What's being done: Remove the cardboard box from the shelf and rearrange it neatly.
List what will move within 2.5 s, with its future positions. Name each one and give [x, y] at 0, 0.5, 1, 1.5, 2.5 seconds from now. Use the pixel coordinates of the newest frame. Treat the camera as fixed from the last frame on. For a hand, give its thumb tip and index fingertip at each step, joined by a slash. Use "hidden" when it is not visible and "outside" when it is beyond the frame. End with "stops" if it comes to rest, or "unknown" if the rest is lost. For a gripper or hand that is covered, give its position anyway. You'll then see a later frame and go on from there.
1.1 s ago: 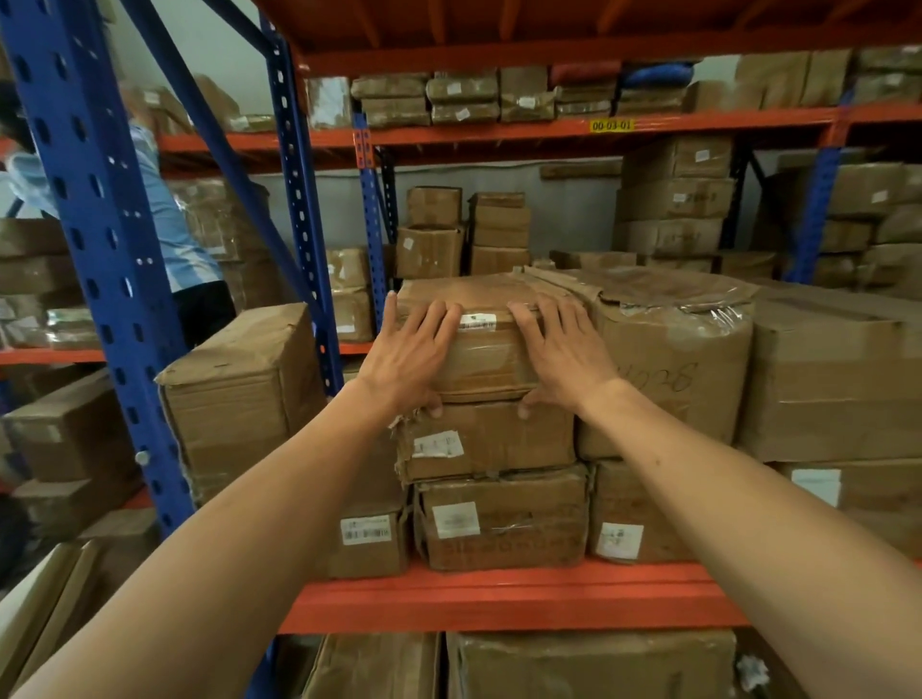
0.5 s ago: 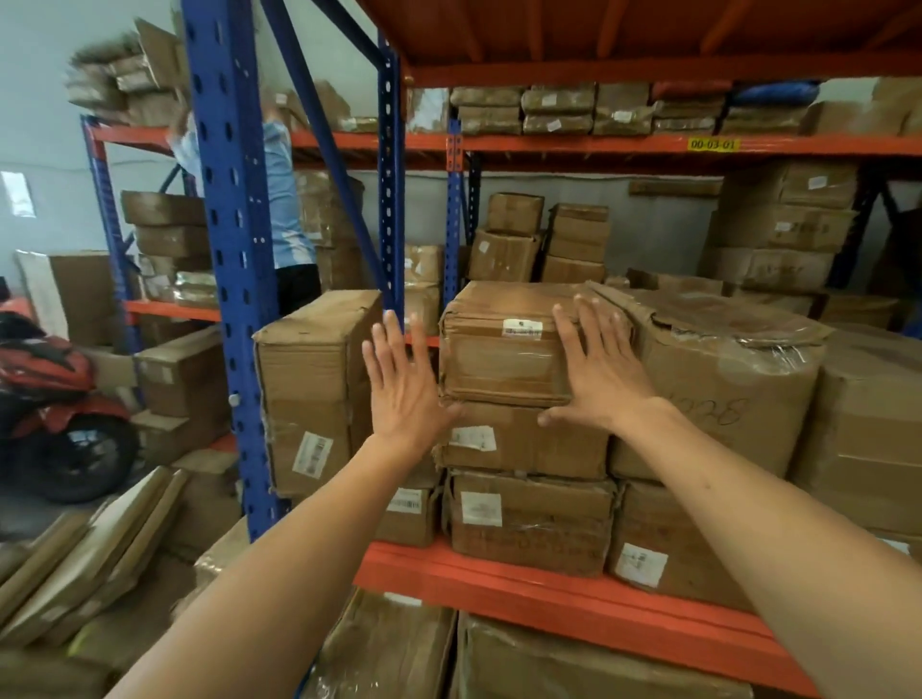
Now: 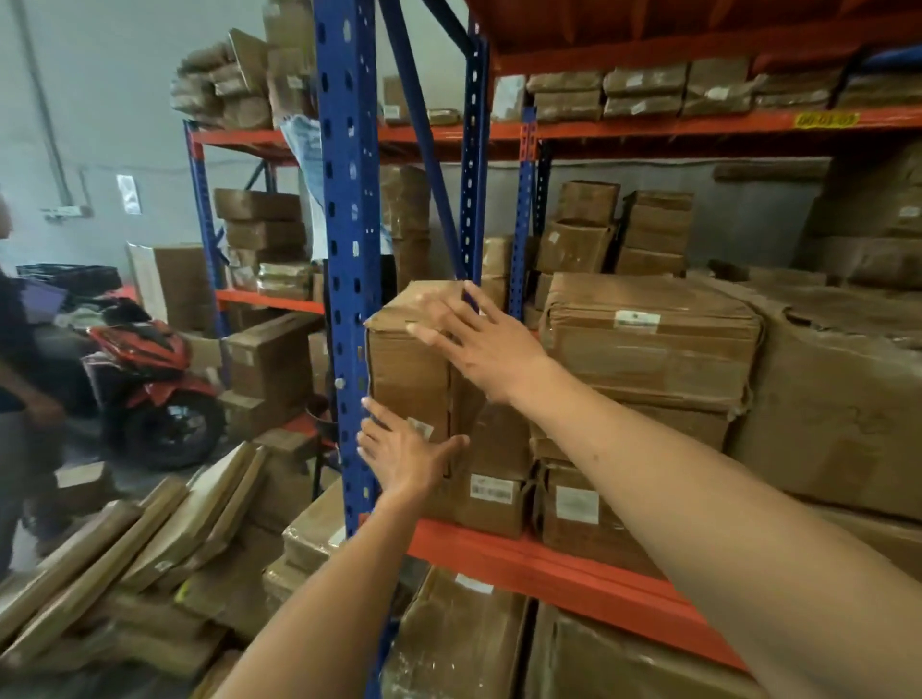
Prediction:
narrow taped cardboard box with barcode label: [421, 372] [429, 359] [434, 361] [447, 372] [452, 392]
left hand: [467, 433]/[358, 404] [442, 441]/[421, 368] [435, 459]/[440, 364] [429, 445]/[460, 391] [420, 462]/[445, 396]
right hand: [476, 366]/[412, 317] [481, 379]/[446, 327] [485, 418]/[470, 334] [469, 472]/[501, 396] [478, 460]/[496, 410]

